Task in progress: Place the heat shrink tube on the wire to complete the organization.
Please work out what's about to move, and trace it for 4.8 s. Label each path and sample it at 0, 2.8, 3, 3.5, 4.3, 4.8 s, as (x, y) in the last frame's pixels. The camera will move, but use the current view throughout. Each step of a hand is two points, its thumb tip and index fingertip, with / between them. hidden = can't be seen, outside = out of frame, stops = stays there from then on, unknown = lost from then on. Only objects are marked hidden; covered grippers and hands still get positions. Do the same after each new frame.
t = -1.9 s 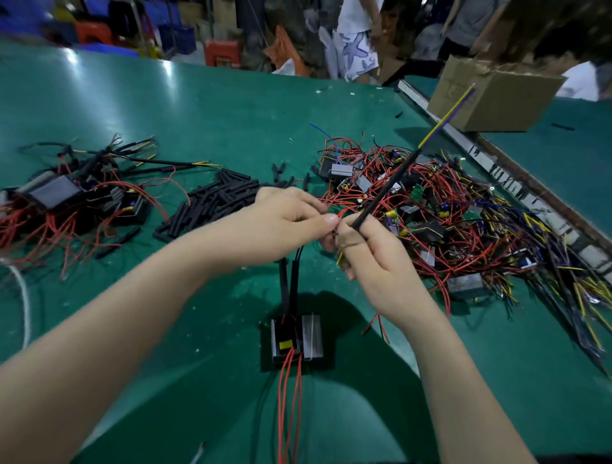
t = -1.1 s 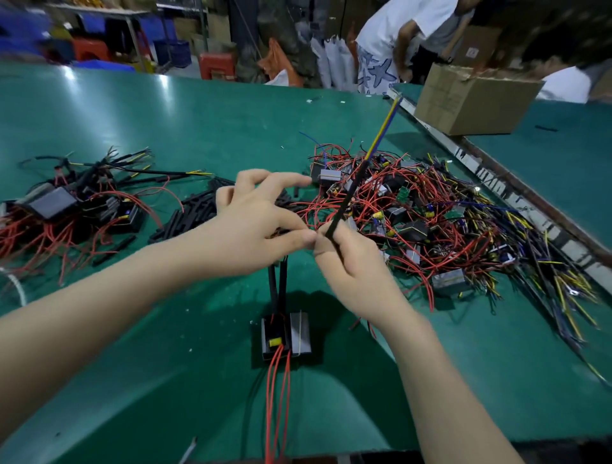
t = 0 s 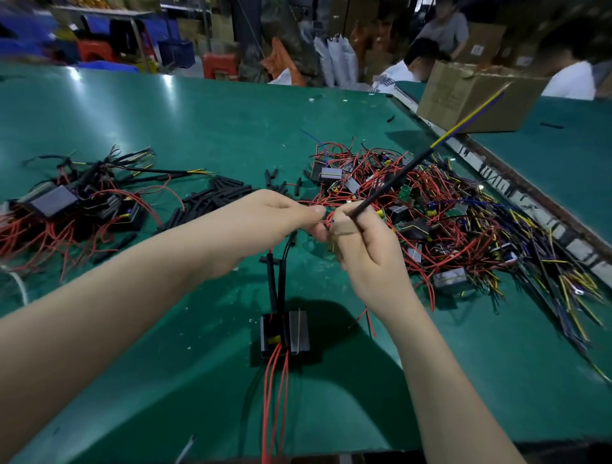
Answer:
black-sleeved cable with yellow and purple wires: (411, 166) (407, 213) (364, 186) (384, 200) (373, 234) (372, 241)
left hand: (327, 210)/(328, 242) (331, 209)/(325, 230) (316, 201)/(301, 212) (297, 237)/(287, 228) (287, 234)/(301, 233) (289, 235)/(297, 226)
right hand: (334, 213)/(329, 228) (336, 213)/(327, 217) (329, 220)/(327, 245) (331, 221)/(336, 239) (306, 233)/(303, 241) (304, 233)/(306, 242)

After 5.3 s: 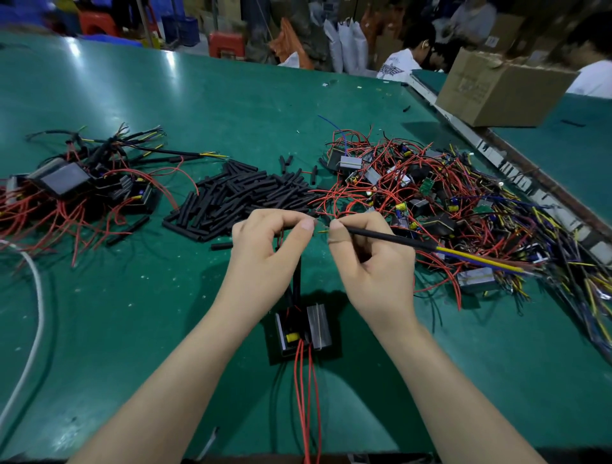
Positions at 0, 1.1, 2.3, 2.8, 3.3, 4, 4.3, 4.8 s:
driver module with red wires: (303, 328) (305, 320) (305, 318) (302, 325) (302, 325) (296, 328) (297, 335) (290, 338)
black-sleeved cable with yellow and purple wires: (419, 245) (418, 254) (410, 256) (394, 268) (405, 248) (394, 220) (370, 238) (397, 218)
left hand: (310, 221)/(320, 224) (318, 228)/(314, 214) (309, 225)/(329, 215) (308, 228)/(320, 221) (319, 228)/(330, 222) (305, 241)/(310, 244) (313, 244)/(314, 242) (316, 241)/(320, 241)
right hand: (337, 221)/(334, 231) (334, 221)/(326, 222) (327, 227)/(320, 231) (320, 233)/(315, 231) (323, 229)/(322, 239) (325, 240)/(321, 251) (323, 236)/(320, 239) (328, 229)/(323, 237)

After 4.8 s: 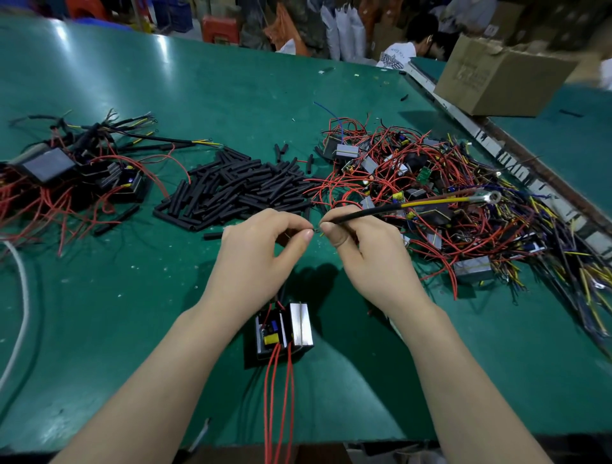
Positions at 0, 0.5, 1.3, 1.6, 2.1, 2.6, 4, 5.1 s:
driver module with red wires: (284, 328) (278, 345) (287, 337) (289, 328) (287, 321) (285, 319) (289, 324) (283, 331)
black-sleeved cable with yellow and purple wires: (394, 207) (339, 239) (352, 233) (398, 211) (391, 190) (365, 176) (383, 167) (377, 172)
left hand: (310, 230)/(315, 230) (313, 244)/(312, 247) (298, 227)/(300, 232) (304, 218)/(312, 218) (295, 225)/(304, 226) (291, 229)/(307, 239) (304, 221)/(313, 219) (299, 217)/(304, 223)
right hand: (324, 218)/(319, 227) (317, 236)/(313, 232) (311, 230)/(310, 227) (313, 223)/(304, 232) (313, 226)/(308, 243) (318, 227)/(319, 253) (320, 220)/(321, 235) (313, 221)/(324, 248)

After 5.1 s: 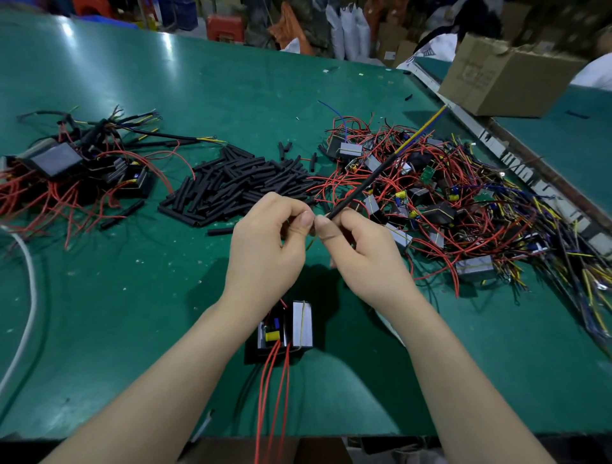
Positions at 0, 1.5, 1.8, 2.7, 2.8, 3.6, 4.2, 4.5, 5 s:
driver module with red wires: (285, 326) (283, 320) (289, 322) (280, 316) (277, 300) (274, 306) (282, 302) (285, 303) (282, 309)
black-sleeved cable with yellow and purple wires: (381, 169) (407, 199) (410, 230) (387, 242) (364, 219) (326, 204) (346, 193) (342, 198) (331, 201)
left hand: (303, 214)/(307, 220) (298, 210)/(298, 221) (307, 222)/(304, 213) (291, 204)/(295, 208) (276, 191)/(282, 196) (314, 203)/(324, 203) (299, 196)/(302, 191) (316, 221)/(318, 210) (318, 219)/(319, 204)
right hand: (316, 217)/(326, 245) (325, 211)/(318, 213) (331, 206)/(322, 200) (323, 215)/(321, 212) (341, 201)/(331, 233) (332, 205)/(328, 217) (346, 202)/(337, 206) (338, 206)/(326, 211) (329, 212)/(317, 215)

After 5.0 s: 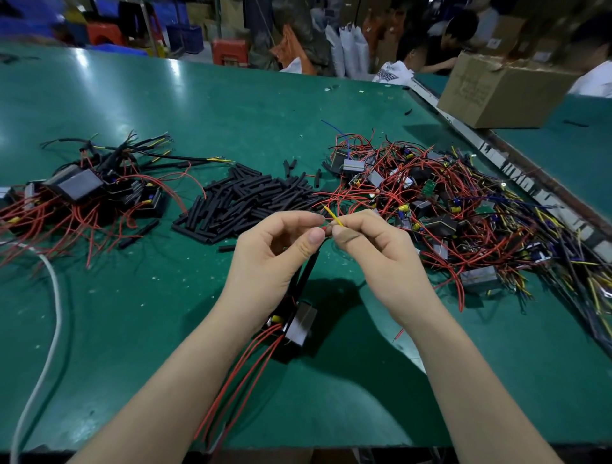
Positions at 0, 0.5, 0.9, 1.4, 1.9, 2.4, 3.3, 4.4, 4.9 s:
driver module with red wires: (292, 322) (287, 328) (288, 326) (277, 334) (268, 334) (271, 335) (269, 336) (250, 329) (253, 329)
black-sleeved cable with yellow and purple wires: (336, 218) (336, 222) (337, 221) (333, 226) (325, 223) (319, 223) (333, 243) (331, 239) (308, 241)
left hand: (324, 235)/(324, 220) (323, 231)/(325, 227) (320, 230)/(325, 225) (320, 227)/(321, 252) (314, 233)/(312, 240) (312, 227)/(309, 236) (312, 229)/(313, 242) (293, 231)/(299, 245) (304, 230)/(306, 244)
right hand: (334, 228)/(323, 231) (338, 237)/(325, 244) (334, 233)/(323, 246) (327, 233)/(324, 251) (321, 234)/(311, 254) (315, 231)/(314, 251) (317, 241)/(311, 245) (311, 232)/(309, 227) (316, 237)/(309, 241)

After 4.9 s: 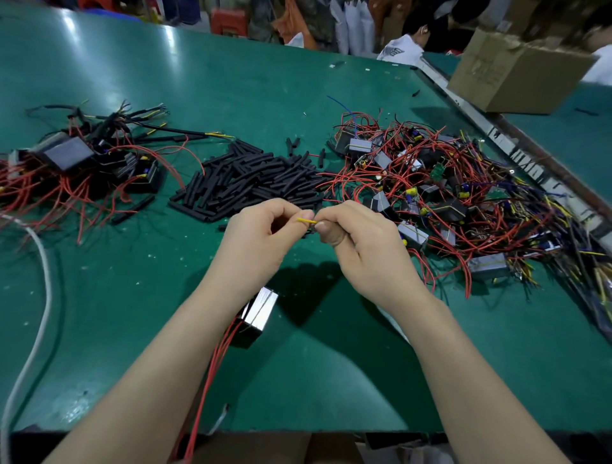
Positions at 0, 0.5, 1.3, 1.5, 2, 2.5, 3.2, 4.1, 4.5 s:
driver module with red wires: (254, 311) (258, 313) (267, 308) (271, 305) (273, 307) (280, 303) (272, 305) (270, 314) (268, 309)
black-sleeved cable with yellow and purple wires: (314, 222) (362, 220) (366, 225) (365, 225) (356, 226) (356, 222) (364, 225) (366, 221) (370, 225)
left hand: (310, 210)/(311, 225) (319, 216)/(325, 225) (324, 213)/(326, 223) (321, 210)/(325, 216) (311, 203)/(309, 208) (308, 196)/(312, 207) (312, 206)/(326, 210) (318, 213)/(326, 213) (302, 235)/(300, 238)
right hand: (323, 217)/(314, 222) (335, 209)/(323, 208) (331, 212)/(340, 207) (332, 215)/(347, 210) (323, 212)/(357, 213) (327, 208)/(358, 193) (334, 212)/(360, 193) (336, 209)/(357, 191) (336, 206)/(338, 188)

